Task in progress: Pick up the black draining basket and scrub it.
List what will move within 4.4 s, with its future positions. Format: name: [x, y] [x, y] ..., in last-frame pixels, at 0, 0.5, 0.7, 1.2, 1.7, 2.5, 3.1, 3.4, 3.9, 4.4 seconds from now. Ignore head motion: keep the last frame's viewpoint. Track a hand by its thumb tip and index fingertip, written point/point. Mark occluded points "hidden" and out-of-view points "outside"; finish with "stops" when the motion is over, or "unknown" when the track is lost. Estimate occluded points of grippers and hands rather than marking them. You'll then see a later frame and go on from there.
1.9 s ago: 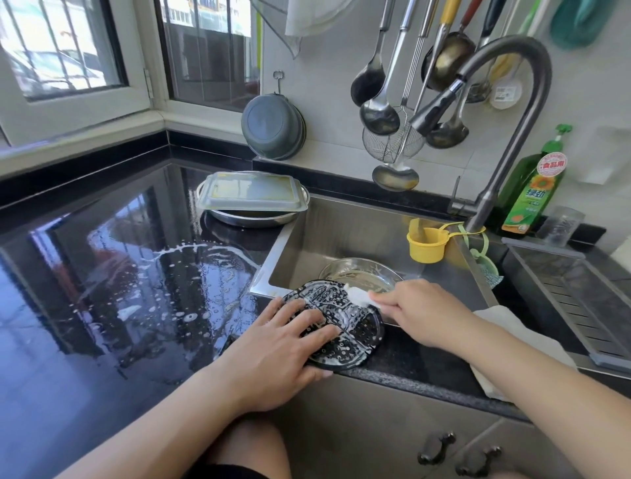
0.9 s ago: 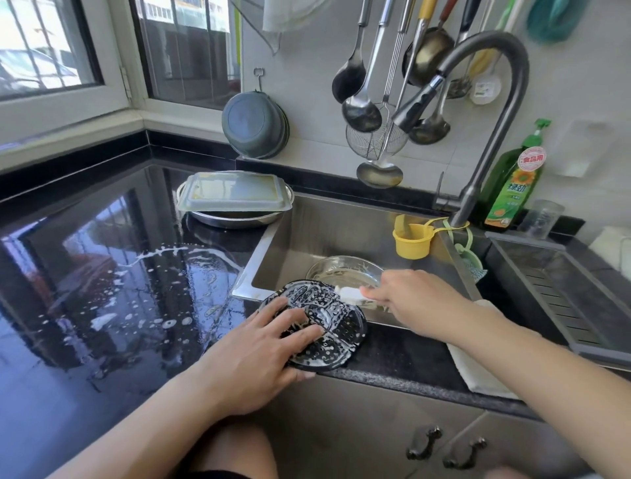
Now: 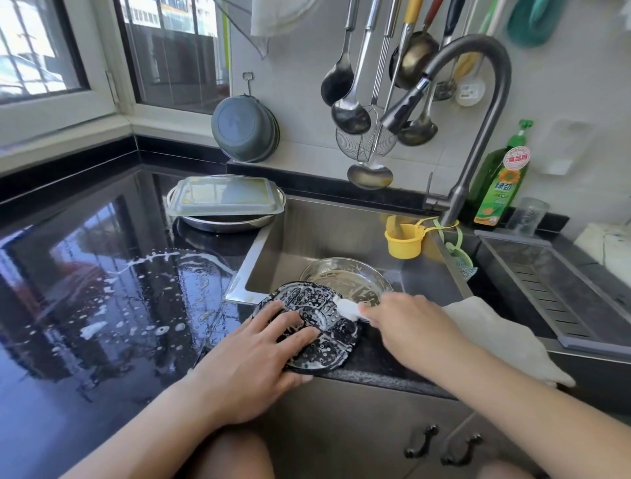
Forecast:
small white scrub brush: [351, 310] [356, 337] [350, 334] [346, 296] [342, 339] [341, 327] [301, 358] [299, 356] [337, 341] [342, 343]
left hand: [310, 374]/[312, 329] [308, 373]/[308, 328] [309, 374]/[310, 327] [311, 370]/[312, 325] [308, 373]/[310, 328] [310, 374]/[310, 327] [310, 373]/[300, 318] [310, 370]/[298, 310] [311, 369]/[299, 312] [311, 369]/[302, 315]
right hand: [378, 312]/[358, 308] [376, 339]/[366, 336] [368, 337]/[356, 331] [372, 297]/[348, 282] [362, 341]/[342, 332] [361, 328]/[348, 323] [328, 360]/[314, 350] [327, 363]/[309, 344] [358, 350]/[341, 326] [371, 353]/[347, 327]

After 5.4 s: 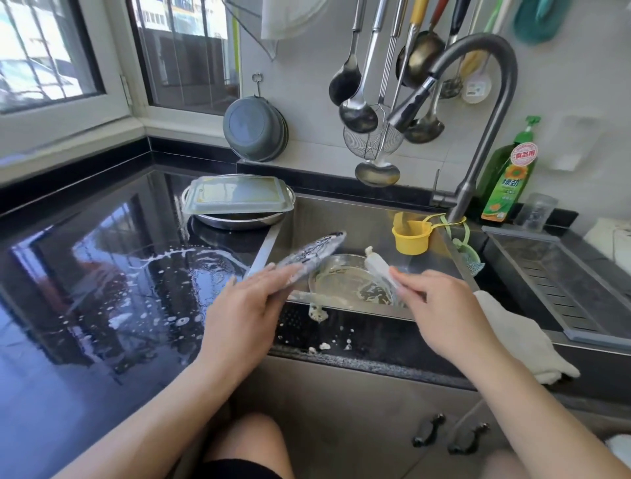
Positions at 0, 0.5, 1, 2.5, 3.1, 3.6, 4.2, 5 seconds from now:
black round draining basket: [304, 260] [304, 293] [305, 288] [311, 281] [300, 276] [301, 278] [303, 283] [294, 269]
small white scrub brush: [383, 269] [345, 286] [319, 246] [260, 289] [279, 273] [287, 259] [306, 238] [272, 270]
left hand: [291, 286]/[298, 273] [284, 300]/[291, 279] [291, 296]/[288, 266] [297, 307]/[293, 267] [284, 301]/[270, 262] [283, 298]/[270, 261] [289, 299]/[279, 262] [271, 304]/[275, 254]
right hand: [398, 284]/[387, 264] [372, 294]/[346, 269] [334, 267]/[321, 233] [295, 315]/[263, 285] [306, 306]/[287, 265] [316, 287]/[297, 250] [328, 260]/[313, 228] [304, 291]/[280, 260]

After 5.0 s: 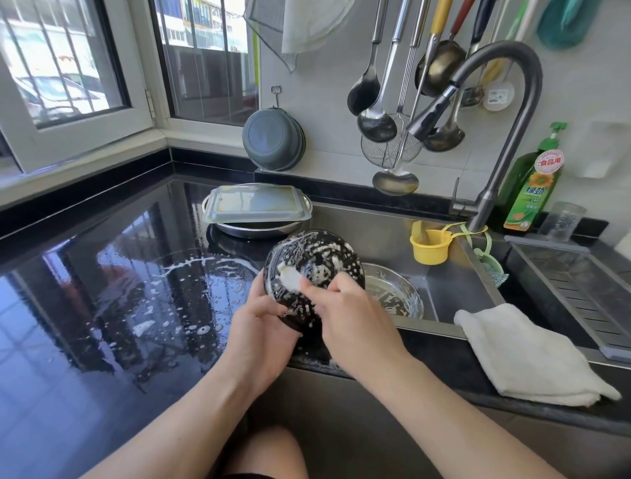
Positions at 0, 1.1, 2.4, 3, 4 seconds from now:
black round draining basket: [314, 279] [306, 272] [294, 274] [291, 271] [282, 275]
small white scrub brush: [293, 279] [307, 279] [311, 294] [297, 309] [324, 296]
left hand: [291, 314]/[295, 264] [278, 281]/[293, 270] [280, 286]/[298, 276] [276, 283]/[294, 274] [269, 284]/[283, 275]
right hand: [325, 302]/[301, 270] [331, 310]/[316, 277] [341, 320]/[315, 290] [322, 338]/[301, 303] [343, 337]/[329, 299]

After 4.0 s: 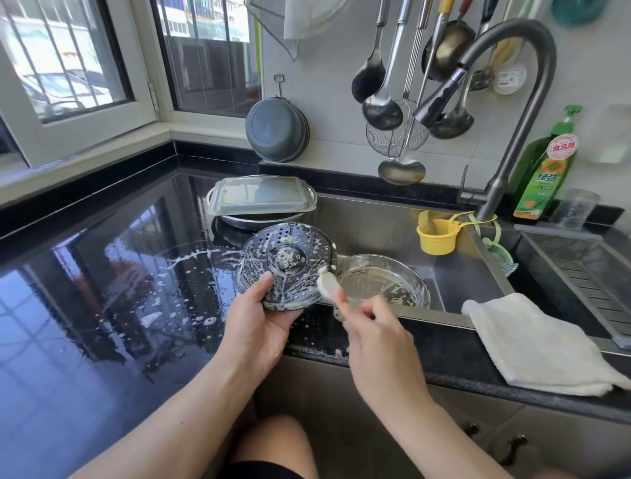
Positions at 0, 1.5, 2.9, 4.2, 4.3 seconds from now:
black round draining basket: [287, 266] [313, 276] [318, 279] stops
small white scrub brush: [329, 286] [343, 285] [368, 251] stops
left hand: [274, 275]/[288, 266] [298, 285]/[308, 274] [306, 288]/[314, 277] stops
right hand: [348, 327]/[334, 289] [369, 314]/[352, 282] [389, 285]/[375, 246] [393, 280]/[372, 244] [390, 280]/[370, 244]

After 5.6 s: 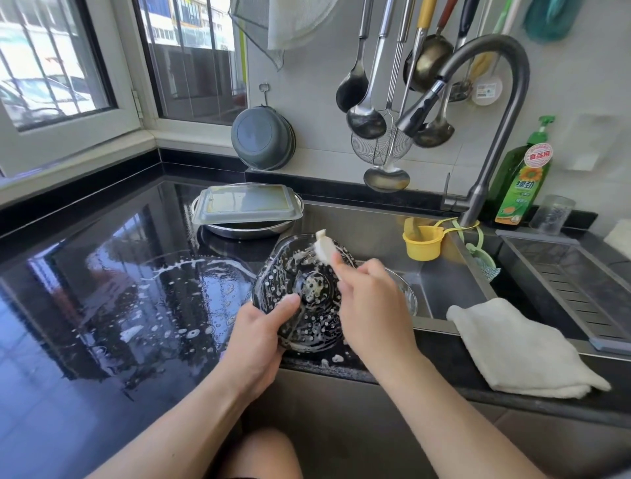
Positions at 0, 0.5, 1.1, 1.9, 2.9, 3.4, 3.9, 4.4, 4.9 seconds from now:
black round draining basket: [308, 291] [305, 290] [308, 292] [320, 302] [311, 291] [313, 292] [313, 295] [308, 290] [296, 289]
small white scrub brush: [326, 250] [298, 265] [311, 263] [333, 269] [345, 238] [339, 237] [293, 258] [307, 256] [346, 254]
left hand: [298, 299]/[307, 288] [297, 299]/[306, 287] [299, 301]/[309, 291] [309, 309]/[319, 291] [303, 303]/[308, 290] [305, 304]/[308, 291] [305, 306]/[308, 295] [298, 304]/[303, 288] [281, 297]/[287, 278]
right hand: [347, 278]/[335, 246] [324, 300]/[307, 263] [334, 301]/[318, 265] [354, 302]/[342, 270] [362, 262]/[354, 232] [358, 259]/[343, 236] [328, 280]/[307, 249] [334, 288]/[314, 258] [367, 274]/[351, 249]

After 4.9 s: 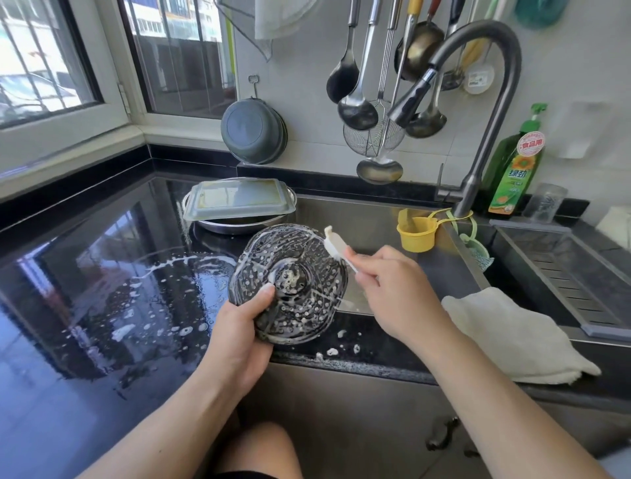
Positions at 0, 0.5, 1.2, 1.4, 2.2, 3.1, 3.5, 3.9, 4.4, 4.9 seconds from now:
black round draining basket: [289, 283] [282, 281] [285, 280] [289, 281] [292, 284] [288, 278] [266, 265] [263, 266] [277, 270] [282, 259]
small white scrub brush: [338, 247] [343, 259] [327, 249] [334, 239] [287, 243] [308, 273] [264, 305] [259, 299] [234, 282] [241, 277]
left hand: [273, 291]/[280, 272] [268, 290]/[274, 271] [271, 289]/[276, 271] [276, 289]/[282, 273] [285, 293]/[293, 278] [255, 275]/[278, 270] [235, 273]/[269, 267] [232, 272]/[273, 269] [218, 273]/[282, 270] [252, 273]/[271, 281]
right hand: [360, 267]/[343, 242] [362, 288]/[349, 258] [349, 276]/[329, 249] [354, 262]/[337, 236] [316, 261]/[295, 236] [331, 303]/[312, 273] [288, 335]/[267, 299] [283, 327]/[265, 293] [262, 307]/[238, 277] [271, 295]/[239, 271]

